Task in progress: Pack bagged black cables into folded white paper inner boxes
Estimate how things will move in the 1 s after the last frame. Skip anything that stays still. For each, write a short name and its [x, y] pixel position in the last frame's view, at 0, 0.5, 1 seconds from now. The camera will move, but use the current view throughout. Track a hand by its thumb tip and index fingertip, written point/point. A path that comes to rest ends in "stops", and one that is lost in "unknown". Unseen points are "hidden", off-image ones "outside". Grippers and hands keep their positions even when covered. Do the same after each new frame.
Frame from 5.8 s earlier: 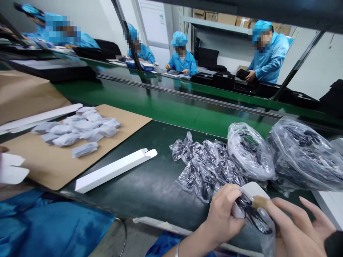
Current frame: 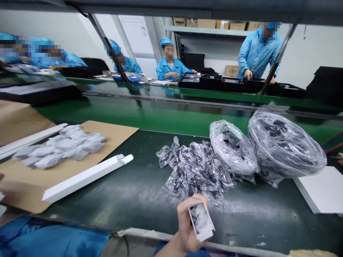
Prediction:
left hand: [208, 241]/[201, 205] [206, 233]/[202, 210] [206, 233]/[194, 201]

